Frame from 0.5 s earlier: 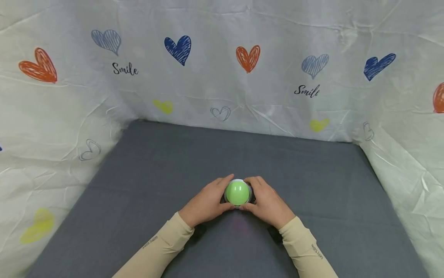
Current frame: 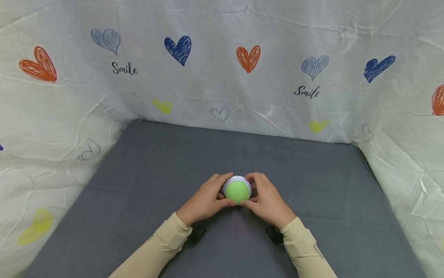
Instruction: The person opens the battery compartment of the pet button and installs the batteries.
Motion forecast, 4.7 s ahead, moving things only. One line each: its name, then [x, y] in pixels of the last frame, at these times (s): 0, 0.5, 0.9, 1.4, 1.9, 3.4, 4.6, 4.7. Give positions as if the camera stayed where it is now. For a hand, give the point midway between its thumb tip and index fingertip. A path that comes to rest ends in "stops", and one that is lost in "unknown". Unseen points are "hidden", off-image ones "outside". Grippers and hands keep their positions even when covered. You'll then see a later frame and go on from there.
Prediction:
left hand: [221, 186] [221, 189] [218, 198] [222, 203] [225, 200] [225, 193] stops
right hand: [229, 189] [231, 191] [231, 201] [231, 201] [226, 203] [226, 201] [246, 195] [247, 194]

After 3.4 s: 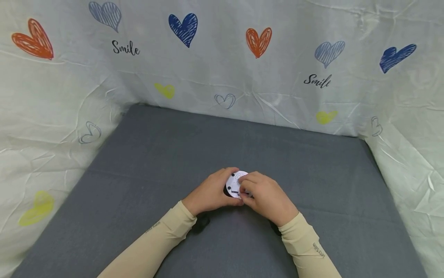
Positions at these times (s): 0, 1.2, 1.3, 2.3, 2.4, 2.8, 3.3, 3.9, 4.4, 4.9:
red and black battery: hidden [262, 187] [263, 186] [241, 185] [241, 185] [238, 185] [237, 185] [241, 185] [240, 186] hidden
red and black battery: hidden [263, 192] [263, 192] hidden hidden hidden hidden [261, 191] [264, 185] [237, 186]
white battery cover: [237, 188] hidden hidden [293, 199] stops
right hand: [229, 192] [249, 186] [250, 185] [232, 179] [234, 179] [235, 183] [233, 183] [249, 187] [248, 185] [222, 186]

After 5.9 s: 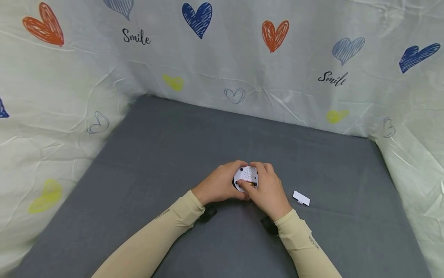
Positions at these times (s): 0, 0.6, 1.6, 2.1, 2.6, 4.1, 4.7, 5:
white battery cover: [301, 198] [301, 198] [305, 196] [269, 184] [249, 186] [251, 184] [252, 186] [254, 180]
right hand: [231, 172] [233, 172] [288, 198] [257, 188] [240, 187] [243, 175] [247, 177] [250, 174]

